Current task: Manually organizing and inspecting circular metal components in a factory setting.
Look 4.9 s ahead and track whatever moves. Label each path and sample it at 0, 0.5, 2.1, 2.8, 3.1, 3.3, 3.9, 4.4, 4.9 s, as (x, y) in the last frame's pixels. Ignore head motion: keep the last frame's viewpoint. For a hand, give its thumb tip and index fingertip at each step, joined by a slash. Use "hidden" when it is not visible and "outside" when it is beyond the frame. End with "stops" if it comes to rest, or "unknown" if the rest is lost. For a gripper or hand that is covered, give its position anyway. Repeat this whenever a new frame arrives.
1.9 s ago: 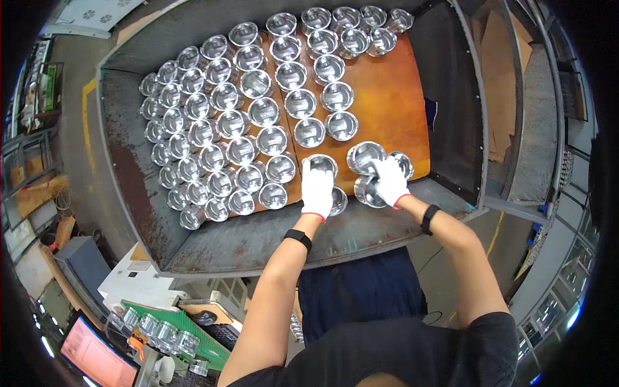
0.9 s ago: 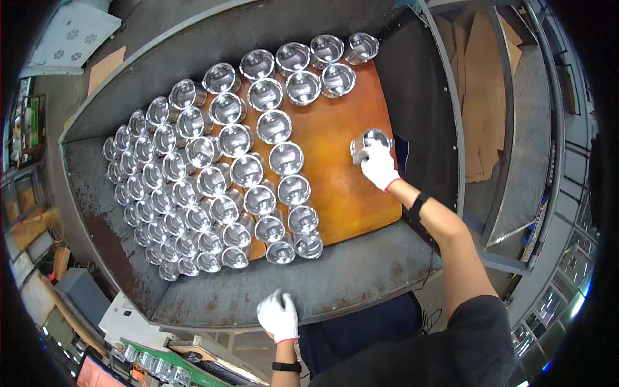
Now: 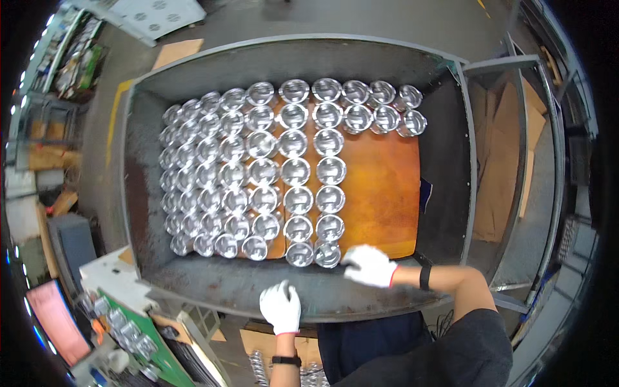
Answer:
shiny metal piston: hidden hidden (140, 331) (149, 333) (148, 325) (148, 324) outside outside (191, 367)
left hand: (290, 288)/(286, 283) (350, 364)/(346, 360) (317, 370)/(320, 366) (264, 365)/(265, 362) (240, 369)/(244, 365) (244, 368)/(251, 365) outside outside (157, 374)/(149, 370)
right hand: (351, 271)/(349, 260) (336, 303)/(333, 292) (211, 345)/(204, 338) (151, 336)/(143, 328) (148, 326)/(141, 321) (149, 326)/(144, 323) outside outside (175, 365)/(183, 363)

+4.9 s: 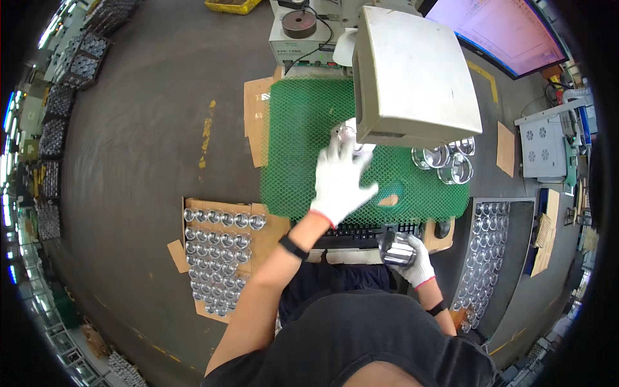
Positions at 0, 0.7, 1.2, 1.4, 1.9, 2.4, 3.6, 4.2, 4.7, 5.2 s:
shiny metal piston: (352, 137) (261, 236) (248, 308) (256, 280) (328, 285) (319, 274) (320, 216) (299, 113) stops
shiny metal piston: (397, 249) (353, 132) (345, 138) (349, 134) (353, 138) stops
shiny metal piston: (455, 168) (455, 168) (455, 168) (455, 168) (455, 168) (455, 168) (455, 168) (450, 190) (244, 278) (331, 241)
left hand: (375, 182)/(366, 153) (259, 227)/(254, 216) (234, 300)/(246, 295) (247, 271)/(257, 264) (340, 298)/(334, 260) (295, 260)/(303, 246) (291, 238)/(282, 229) (282, 243)/(277, 231) (218, 263)/(233, 246) (309, 236)/(328, 228)
right hand: (410, 235)/(398, 234) (339, 145)/(353, 118) (332, 136)/(343, 118) (339, 142)/(352, 120) (347, 259)/(326, 256) (335, 259)/(319, 261) (314, 235)/(313, 223) (442, 186)/(446, 183) (250, 298)/(241, 280) (374, 206)/(332, 198)

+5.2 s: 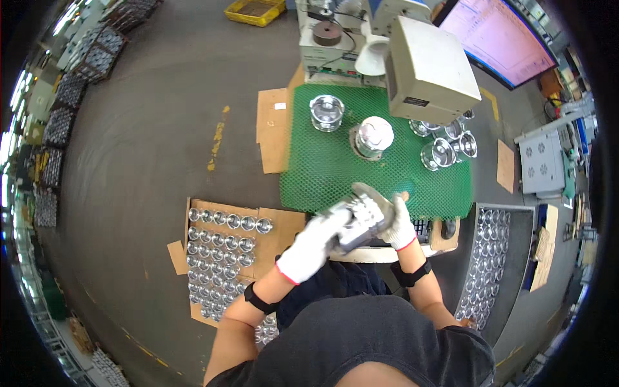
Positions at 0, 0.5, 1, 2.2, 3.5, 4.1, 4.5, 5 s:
shiny metal piston: (372, 136) (368, 134) (288, 193) (357, 270) (319, 141) stops
shiny metal piston: (358, 222) (428, 250) (374, 136) stops
shiny metal piston: (437, 154) (437, 154) (437, 154) (437, 154) (437, 154) (440, 154) (416, 195) (264, 268)
left hand: (341, 210)/(355, 209) (385, 151)/(376, 128) (286, 189)/(277, 169) (358, 265)/(354, 232) (270, 248)/(278, 245) (321, 217)/(324, 215) (283, 245)/(284, 241) (232, 261)/(244, 243)
right hand: (397, 191)/(357, 186) (450, 236)/(431, 235) (366, 144)/(379, 124) (375, 242)/(357, 243) (311, 147)/(313, 142) (434, 163)/(440, 165) (411, 199)/(416, 191) (280, 266)/(269, 251)

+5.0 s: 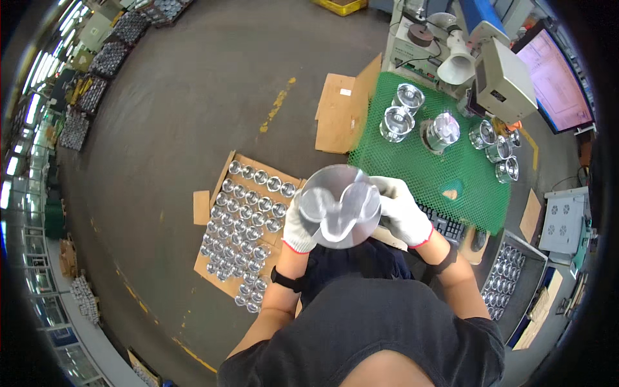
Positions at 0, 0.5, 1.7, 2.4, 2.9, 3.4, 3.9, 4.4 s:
shiny metal piston: (442, 132) (442, 132) (296, 215) (373, 204) (419, 254) (396, 229) (411, 162) (408, 151)
shiny metal piston: (339, 206) (428, 207) (439, 129) stops
shiny metal piston: (482, 134) (482, 134) (482, 134) (482, 134) (482, 134) (482, 134) (482, 134) (471, 160)
left hand: (301, 196)/(318, 182) (425, 194)/(425, 207) (286, 205)/(289, 203) (377, 218)/(368, 181) (411, 208)/(434, 214) (375, 199)/(391, 200) (334, 212)/(337, 211) (355, 202)/(356, 202)
right hand: (364, 201)/(350, 189) (440, 206)/(430, 181) (432, 132)/(442, 113) (406, 202)/(398, 201) (448, 232)/(429, 223) (420, 209)/(401, 208) (406, 177)/(407, 175) (416, 187)/(417, 172)

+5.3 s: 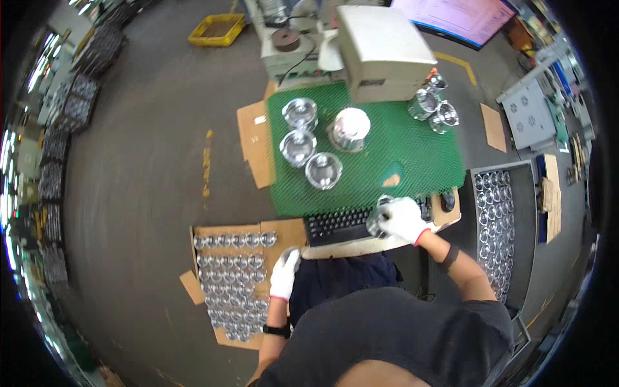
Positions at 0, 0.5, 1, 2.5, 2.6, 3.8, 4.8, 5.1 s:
shiny metal piston: (349, 129) (349, 129) (349, 129) (277, 267) (281, 264) (357, 175) stops
shiny metal piston: (384, 217) (273, 254) (396, 221) (348, 129) stops
shiny metal piston: (444, 117) (444, 117) (444, 117) (444, 117) (444, 117) (444, 117) (382, 234) (295, 257)
left hand: (294, 251)/(296, 248) (242, 258)/(259, 228) (373, 202)/(366, 191) (262, 262)/(274, 255) (267, 256)/(278, 250) (303, 233)/(309, 231) (283, 254)/(292, 254) (260, 246)/(283, 228)
right hand: (380, 218)/(383, 216) (306, 250)/(299, 238) (406, 207)/(392, 210) (338, 161)/(343, 143) (339, 178)/(343, 161) (364, 177)/(367, 180) (379, 238)/(383, 234) (319, 247)/(306, 240)

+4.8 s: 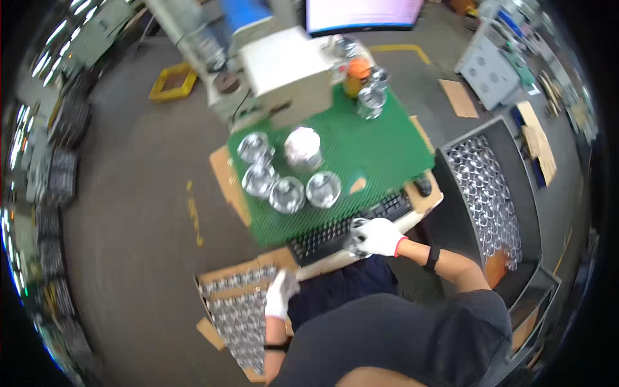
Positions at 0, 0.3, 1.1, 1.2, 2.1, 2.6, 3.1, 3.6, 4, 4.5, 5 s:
shiny metal piston: (303, 149) (303, 149) (303, 149) (303, 149) (249, 295) (262, 315) (342, 272) (343, 277) (341, 250) (332, 225) (319, 230)
shiny metal piston: (361, 238) (278, 273) (417, 206) (422, 201) (302, 148) (304, 150) (309, 147) stops
left hand: (278, 278)/(287, 276) (247, 273)/(265, 253) (308, 179)/(293, 170) (317, 163)/(303, 147) (237, 291)/(234, 286) (246, 314)/(251, 307) (346, 284)/(325, 250) (310, 258)/(334, 244) (313, 242)/(338, 236) (312, 212)/(329, 207) (297, 217)/(315, 212)
right hand: (361, 242)/(365, 237) (291, 262)/(282, 259) (422, 189)/(413, 194) (428, 182)/(419, 188) (298, 157)/(296, 132) (296, 152)/(295, 133) (344, 247)/(327, 257) (347, 246)/(331, 255) (335, 252)/(340, 252) (329, 218)/(309, 196) (319, 214)/(307, 197)

